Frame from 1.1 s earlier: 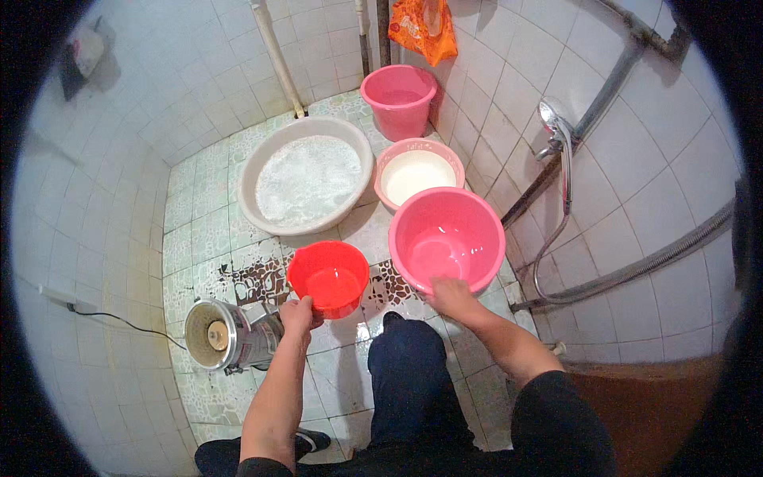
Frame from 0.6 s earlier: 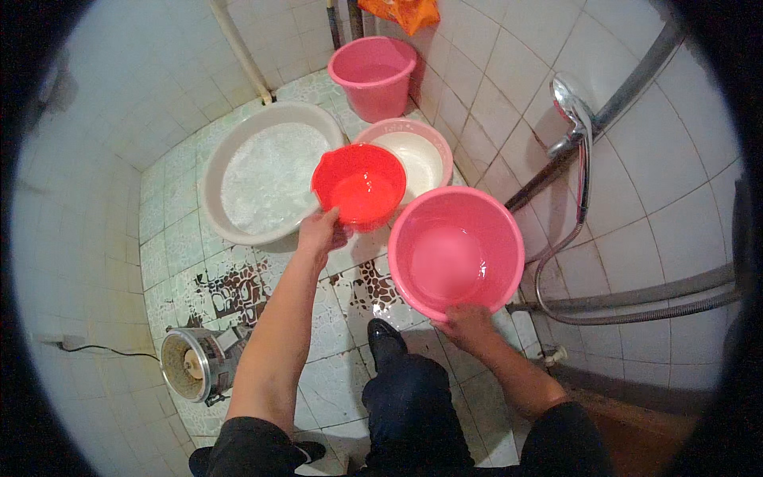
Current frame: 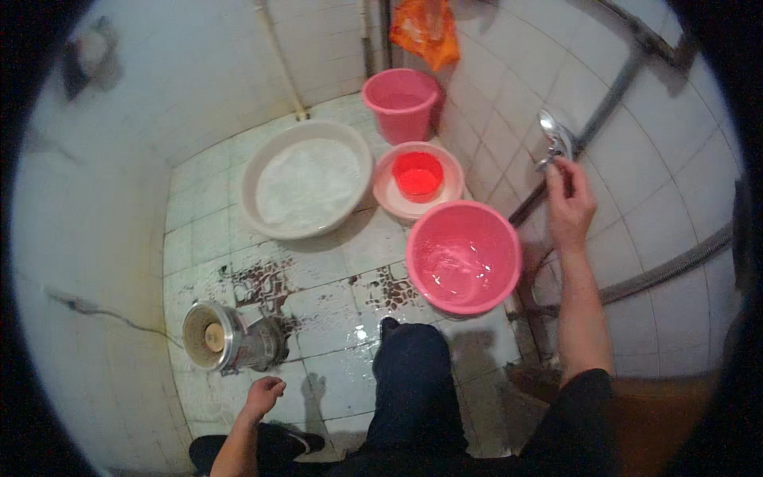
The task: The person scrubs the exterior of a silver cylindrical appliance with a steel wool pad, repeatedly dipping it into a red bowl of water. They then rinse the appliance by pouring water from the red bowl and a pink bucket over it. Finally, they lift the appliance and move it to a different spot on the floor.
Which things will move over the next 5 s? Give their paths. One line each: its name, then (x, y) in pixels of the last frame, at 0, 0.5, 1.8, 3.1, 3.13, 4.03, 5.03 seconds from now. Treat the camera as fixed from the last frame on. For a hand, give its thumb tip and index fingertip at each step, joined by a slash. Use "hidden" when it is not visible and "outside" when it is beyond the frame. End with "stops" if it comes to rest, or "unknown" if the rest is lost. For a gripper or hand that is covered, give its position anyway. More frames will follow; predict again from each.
black power cord with plug: (119, 318) (119, 318) (119, 318) (101, 311) (106, 307) (321, 362) (246, 379)
chrome faucet handle: (552, 130) (576, 139) hidden (568, 146) stops
left hand: (288, 380)/(287, 381) (247, 407)/(248, 405) (96, 329)/(98, 334) (128, 347)/(129, 353) (146, 355)/(148, 360) (262, 347)/(267, 352) (224, 342)/(228, 344)
right hand: (555, 170)/(560, 158) (588, 156)/(586, 151) (123, 289)/(129, 283) (78, 259)/(73, 290) (81, 271)/(72, 303) (343, 169)/(308, 229) (231, 316)/(236, 341)

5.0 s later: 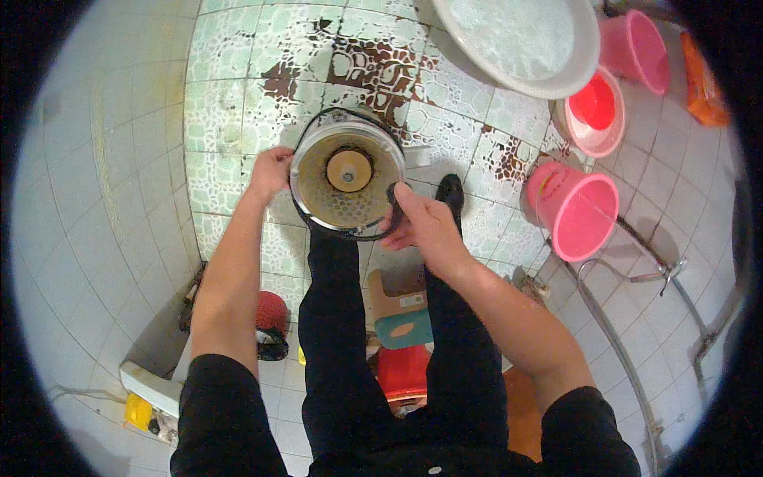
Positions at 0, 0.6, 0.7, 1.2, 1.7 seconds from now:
black power cord with plug: (352, 237) (363, 234) (362, 234) (368, 226) (364, 223)
left hand: (293, 155)/(295, 155) (305, 171)/(307, 177) (305, 184)/(308, 190) (317, 216)/(320, 227) (292, 209)/(291, 204)
right hand: (399, 189)/(386, 218) (377, 179)/(391, 204) (383, 190)/(399, 199) (395, 214)/(399, 204) (432, 158)/(448, 157)

